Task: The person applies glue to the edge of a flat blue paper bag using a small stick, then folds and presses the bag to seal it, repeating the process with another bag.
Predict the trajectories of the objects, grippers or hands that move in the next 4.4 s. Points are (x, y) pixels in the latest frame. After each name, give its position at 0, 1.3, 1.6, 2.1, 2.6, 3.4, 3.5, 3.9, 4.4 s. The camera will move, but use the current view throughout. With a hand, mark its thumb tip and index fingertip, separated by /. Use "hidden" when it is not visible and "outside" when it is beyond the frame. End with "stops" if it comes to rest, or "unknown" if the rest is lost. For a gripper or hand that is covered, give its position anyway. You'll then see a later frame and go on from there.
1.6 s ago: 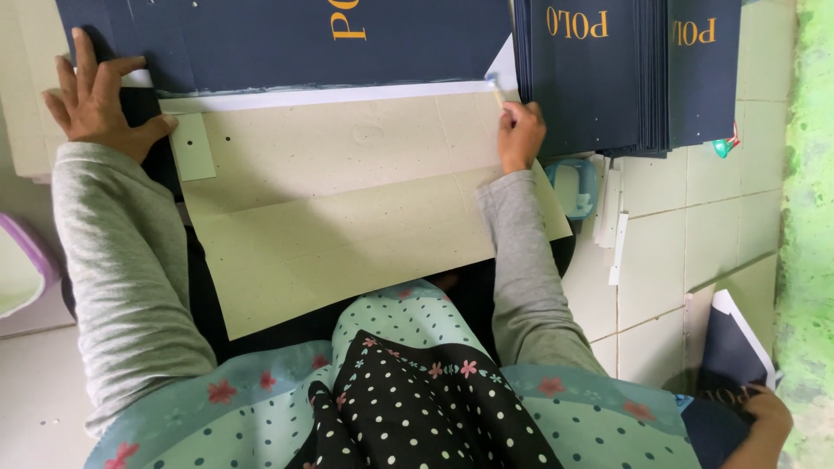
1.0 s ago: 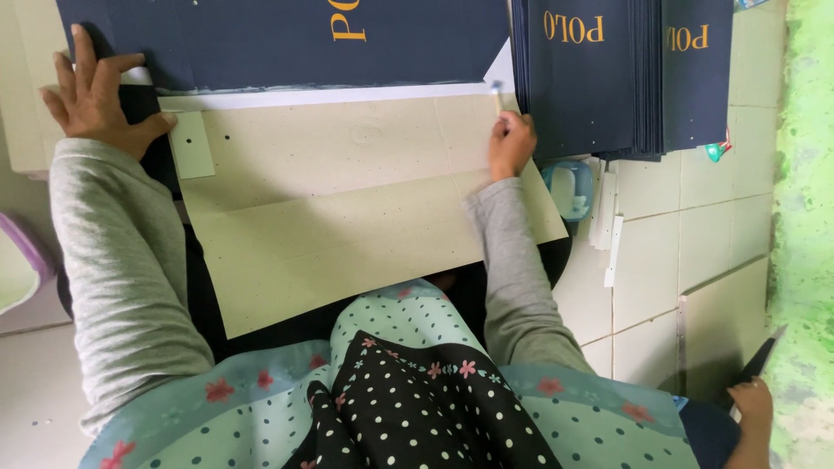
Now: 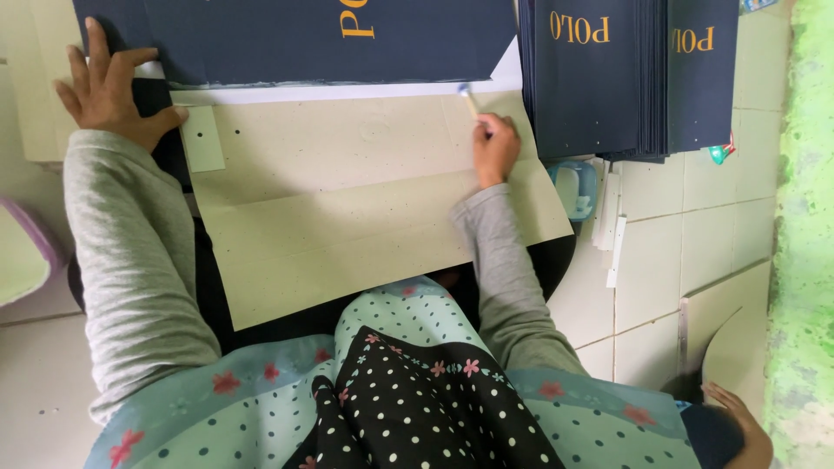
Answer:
small wooden glue stick: (473, 107) (391, 102) (347, 100) (448, 104) (596, 149) (345, 105) (334, 106) (310, 101) (458, 51)
navy POLO paper bag: (360, 128) (357, 122) (354, 122) (354, 123) (359, 122) (352, 116) (350, 115) (383, 116) (529, 118)
left hand: (181, 123)/(152, 58) (178, 121)/(153, 63) (177, 122)/(152, 63) (179, 121)/(155, 62) (183, 116)/(153, 60) (188, 112)/(142, 49) (188, 112)/(140, 46) (218, 93)/(185, 21) (390, 17)/outside
right hand: (481, 127)/(475, 116) (404, 126)/(396, 116) (368, 122)/(358, 113) (460, 123)/(452, 114) (598, 167)/(602, 160) (364, 123)/(355, 116) (354, 124)/(345, 117) (334, 124)/(323, 113) (465, 83)/(461, 71)

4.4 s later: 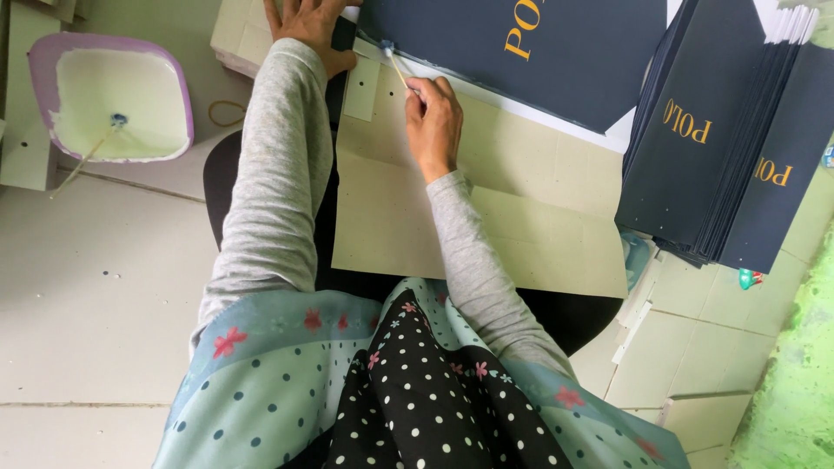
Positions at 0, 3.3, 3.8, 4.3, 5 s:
navy POLO paper bag: (493, 115) (293, 31) (295, 29) (290, 30) (302, 43)
right hand: (411, 93)/(404, 85) (278, 93)/(278, 68) (282, 90)/(281, 65) (279, 82)/(273, 64) (304, 56)/(304, 53)

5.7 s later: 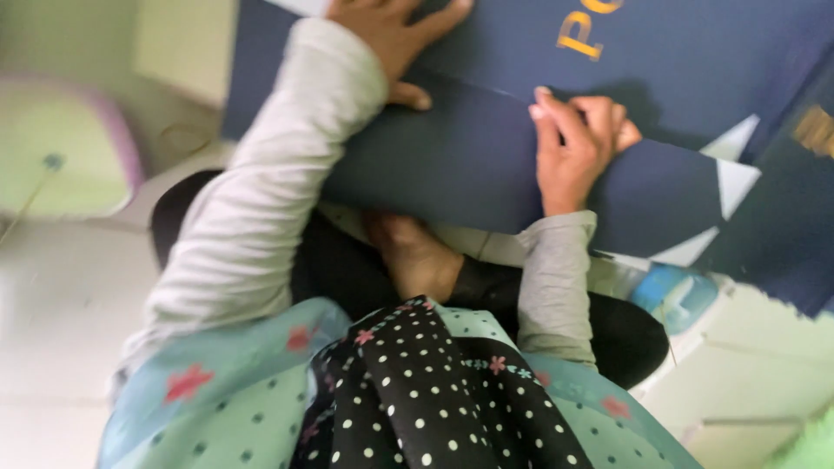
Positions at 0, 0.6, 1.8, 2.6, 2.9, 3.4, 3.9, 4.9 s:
navy POLO paper bag: (554, 85) (570, 90) (524, 121) (512, 117) (511, 115) (512, 118) (546, 103) (532, 74)
left hand: (425, 107)/(464, 3) (510, 151)/(525, 92) (494, 164)/(507, 100) (490, 164)/(501, 100) (493, 162)/(505, 98) (485, 162)/(500, 99) (403, 110)/(391, 50) outside/(320, 12)
right hand: (536, 100)/(538, 95) (548, 107)/(548, 99) (627, 149)/(637, 135) (678, 159)/(687, 148) (650, 177)/(675, 162) (608, 168)/(656, 145) (518, 152)/(555, 113) (340, 115)/(338, 61)

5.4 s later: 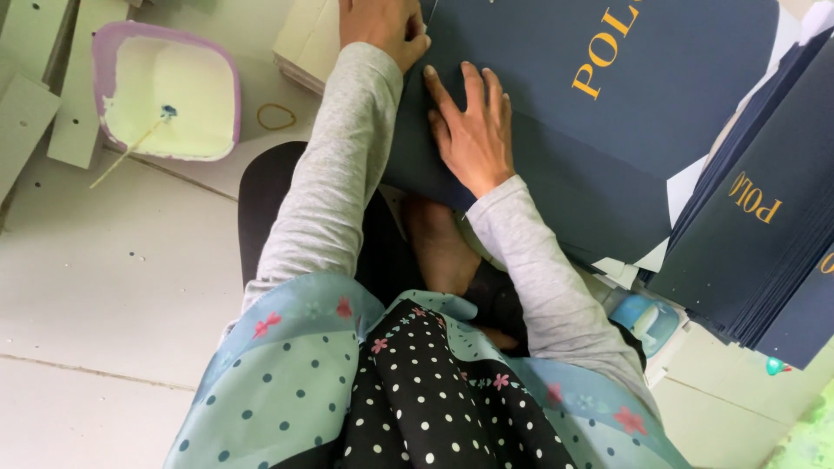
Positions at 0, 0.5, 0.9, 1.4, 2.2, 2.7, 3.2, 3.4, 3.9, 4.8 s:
navy POLO paper bag: (573, 98) (575, 102) (573, 98) (572, 108) (573, 111) (565, 112) (583, 106) (588, 107) (588, 130) (670, 200)
left hand: (422, 32)/(413, 38) (409, 17)/(439, 10) (430, 65)/(439, 10) (426, 61)/outside (470, 68)/(489, 21) (477, 70)/(493, 21) (443, 56)/(451, 2) (415, 98)/(427, 66) (406, 94)/(412, 85) (451, 110)/(424, 58)
right hand: (437, 111)/(431, 71) (440, 115)/(419, 59) (448, 111)/(447, 76) (520, 142)/(529, 112) (457, 125)/(478, 90) (650, 209)/(680, 200) (467, 207)/(472, 174) (477, 210)/(475, 181) (500, 210)/(481, 187) unknown

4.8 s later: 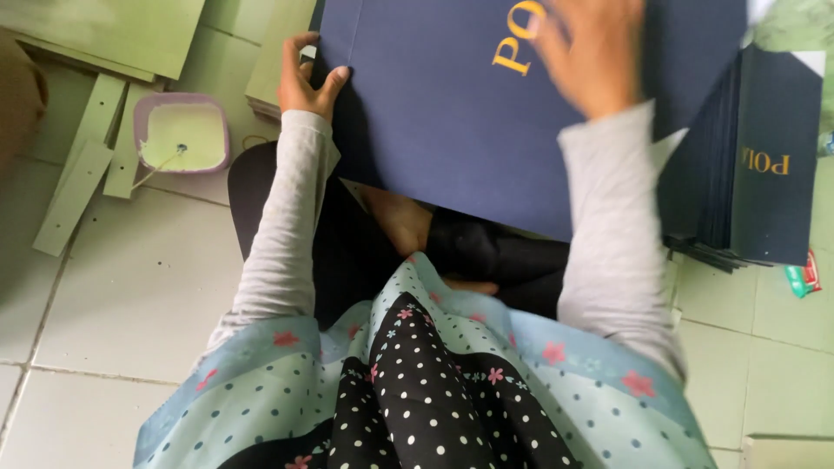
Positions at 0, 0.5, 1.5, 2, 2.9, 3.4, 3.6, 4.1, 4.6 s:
navy POLO paper bag: (508, 85) (457, 101) (507, 64) (476, 72) (443, 80) (446, 92) stops
left hand: (344, 73)/(316, 45) (334, 105)/(317, 86) unknown

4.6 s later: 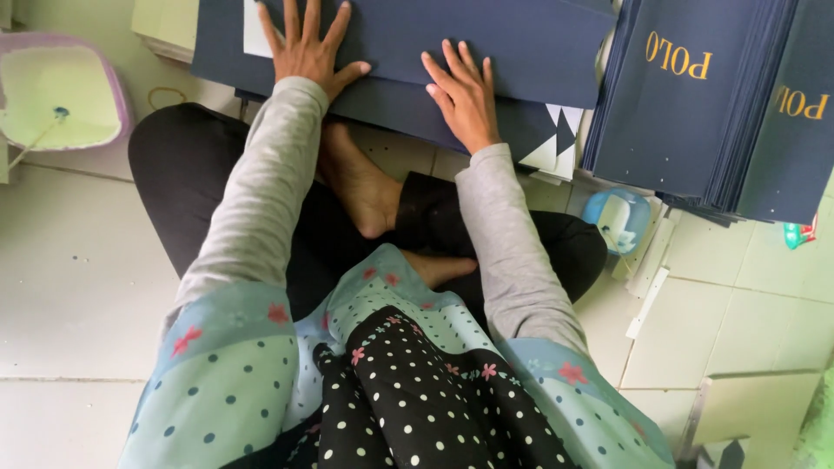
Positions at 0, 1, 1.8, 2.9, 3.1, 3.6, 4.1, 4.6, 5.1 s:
navy POLO paper bag: (424, 36) (441, 20) (432, 31) outside outside outside outside outside outside
left hand: (371, 68)/(349, 7) (356, 71)/(364, 55) (379, 96)/(380, 55) (300, 49)/(271, 14) (299, 39)/(280, 29) (366, 48)/outside (367, 43)/outside (370, 44)/outside (405, 35)/outside
right hand: (429, 86)/(422, 58) (440, 79)/(423, 71) (510, 110)/(520, 85) (358, 47)/(338, 22) (380, 49)/(366, 46) (367, 73)/(359, 48) outside outside outside

